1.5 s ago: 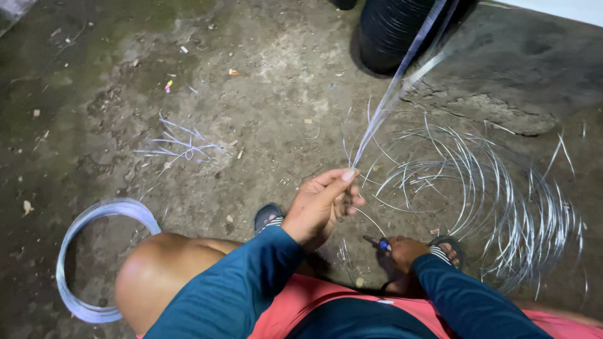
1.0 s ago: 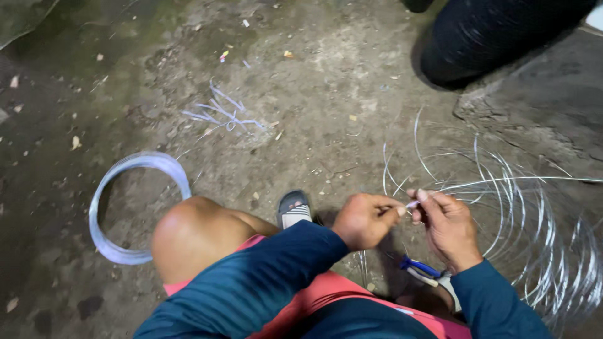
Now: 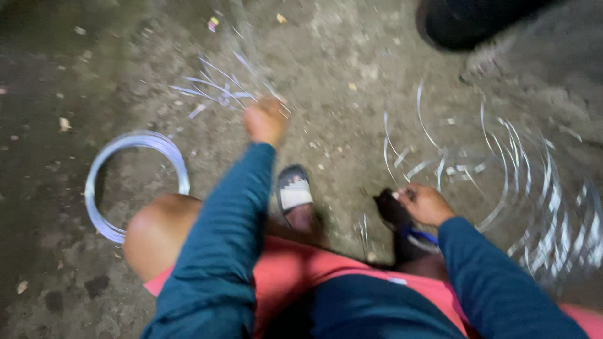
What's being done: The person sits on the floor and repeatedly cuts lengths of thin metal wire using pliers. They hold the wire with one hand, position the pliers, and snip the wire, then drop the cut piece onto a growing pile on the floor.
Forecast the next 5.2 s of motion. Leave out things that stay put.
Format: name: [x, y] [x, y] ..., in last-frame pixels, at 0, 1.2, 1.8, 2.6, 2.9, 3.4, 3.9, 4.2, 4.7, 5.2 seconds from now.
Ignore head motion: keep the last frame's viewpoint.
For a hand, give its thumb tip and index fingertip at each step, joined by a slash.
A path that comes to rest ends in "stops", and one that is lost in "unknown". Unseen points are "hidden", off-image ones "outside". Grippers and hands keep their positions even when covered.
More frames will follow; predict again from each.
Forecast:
blue-handled pliers: [416, 235] [416, 235] [416, 235] [499, 174] [495, 173] [440, 181] [414, 181] [457, 164] [472, 156] [454, 184]
bunch of long thin wire strands: [419, 171] [400, 176] hidden hidden [257, 21] [395, 134] [400, 148] [403, 157] [409, 171] [406, 110]
left hand: [277, 101]/[271, 101] [380, 201]/[384, 200] [347, 120]/[340, 123] unknown
right hand: [397, 195]/[401, 193] [409, 165]/[404, 159] [432, 218]/[436, 216] [493, 177]/[497, 186] [497, 178]/[477, 167] [434, 197]/[413, 184] [406, 190]/[399, 179] [420, 168]/[434, 154] [435, 166]/[455, 158] [430, 190]/[416, 194]

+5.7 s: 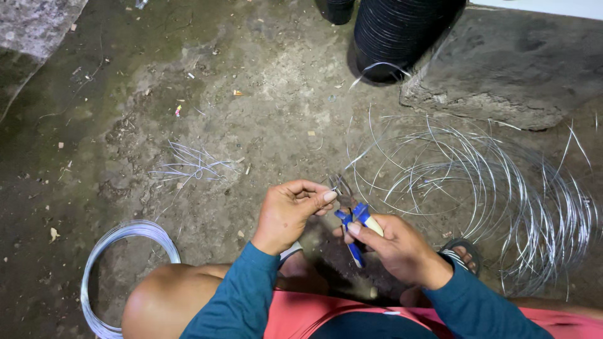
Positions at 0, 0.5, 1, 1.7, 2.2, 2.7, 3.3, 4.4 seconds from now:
blue-handled pliers: [351, 215] [356, 214] [356, 207] [357, 209] [354, 210] [356, 212] [353, 217] [369, 221]
bunch of long thin wire strands: [358, 158] [362, 164] [353, 159] [351, 165] [358, 160] [369, 146] [372, 135] [343, 173]
right hand: [353, 230]/[339, 235] [352, 228]/[351, 240] [356, 224]/[358, 223] [356, 225]/[360, 216] [353, 228]/[358, 230] [351, 227]/[359, 221] [349, 229]/[349, 221] [369, 230]/[378, 230]

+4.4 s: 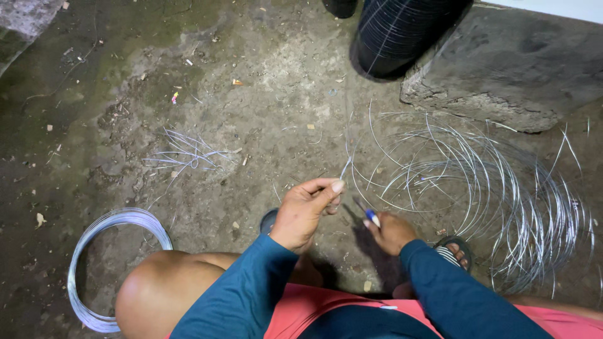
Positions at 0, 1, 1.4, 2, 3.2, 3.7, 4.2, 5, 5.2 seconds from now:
blue-handled pliers: [368, 215] [389, 253] stops
bunch of long thin wire strands: [348, 165] [345, 169] [338, 193] [298, 165] [342, 198] [392, 205] [381, 207] [370, 203] [365, 201]
left hand: [338, 186]/[344, 184] [345, 197]/[348, 186] [340, 185]/[341, 179] [320, 171]/[326, 177] [334, 196]/[341, 193] [229, 142]/[225, 147] [345, 201]/[348, 189] [366, 238]/[366, 231] [365, 240]/[361, 237]
right hand: [367, 223]/[377, 224] [356, 205]/[359, 212] [344, 215]/[348, 213] [338, 213]/[343, 216] [370, 212]/[362, 210] [388, 220]/[386, 210] [392, 225]/[388, 217] [375, 219]/[375, 216] [371, 221]/[373, 215]

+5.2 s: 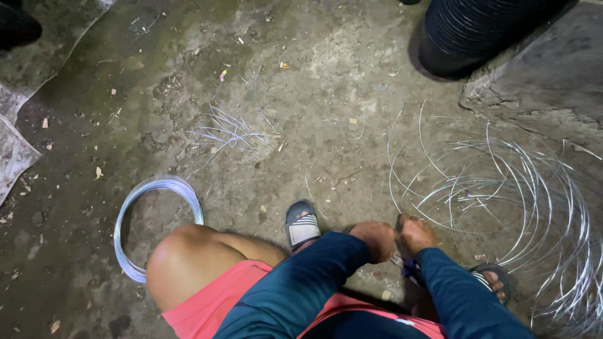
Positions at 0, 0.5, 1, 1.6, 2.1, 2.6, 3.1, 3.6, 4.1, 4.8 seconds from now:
bunch of long thin wire strands: [398, 209] [403, 213] [403, 217] [443, 166] [353, 189] [409, 239] [424, 296] [506, 228] [507, 209] [425, 200]
left hand: [389, 250]/[386, 246] [386, 243]/[384, 232] [389, 242]/[388, 229] [427, 172]/[432, 167] [306, 71]/[312, 66] [355, 92]/[362, 95] [478, 154]/[486, 148] [518, 195]/[520, 187] [506, 185]/[511, 179] [416, 129]/[430, 125]
right hand: [400, 230]/[403, 224] [403, 228]/[409, 224] [407, 223]/[408, 221] [455, 171]/[460, 154] [406, 203]/[404, 196] [518, 180]/[514, 169] [460, 206]/[453, 195] [559, 190]/[592, 164] [535, 192]/[548, 173] [436, 218]/[434, 209]

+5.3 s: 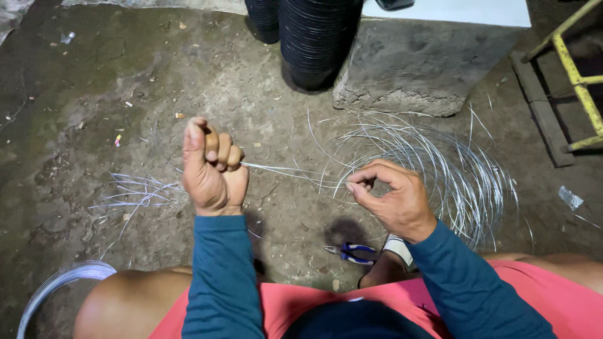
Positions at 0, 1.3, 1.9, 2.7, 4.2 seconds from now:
bunch of long thin wire strands: [287, 171] [348, 172] [349, 178] [351, 185] [351, 188]
left hand: [191, 130]/[201, 124] [351, 175]/[345, 163] [345, 174]/[343, 173] [346, 185]/[343, 186] [350, 194]/[350, 199]
right hand: [350, 187]/[351, 181] [360, 174]/[359, 173] [359, 181]/[353, 180] [357, 188]/[357, 185] [369, 202]/[363, 189]

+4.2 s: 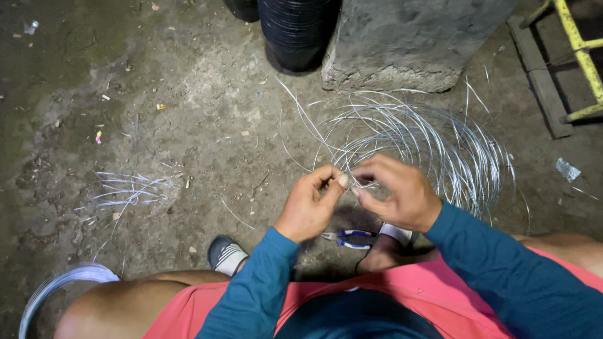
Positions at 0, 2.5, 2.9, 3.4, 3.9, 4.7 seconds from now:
bunch of long thin wire strands: [345, 179] [441, 128] [395, 143] [363, 150] [363, 151] [368, 155]
left hand: [344, 185]/[344, 190] [278, 236]/[279, 235] [304, 172]/[304, 167] [351, 165]/[347, 167] [351, 170]/[347, 166] [361, 162]/[365, 164]
right hand: [363, 194]/[357, 180] [470, 124]/[472, 134] [420, 127]/[413, 131] [389, 140]/[381, 142] [385, 143]/[381, 140] [386, 146]/[381, 143]

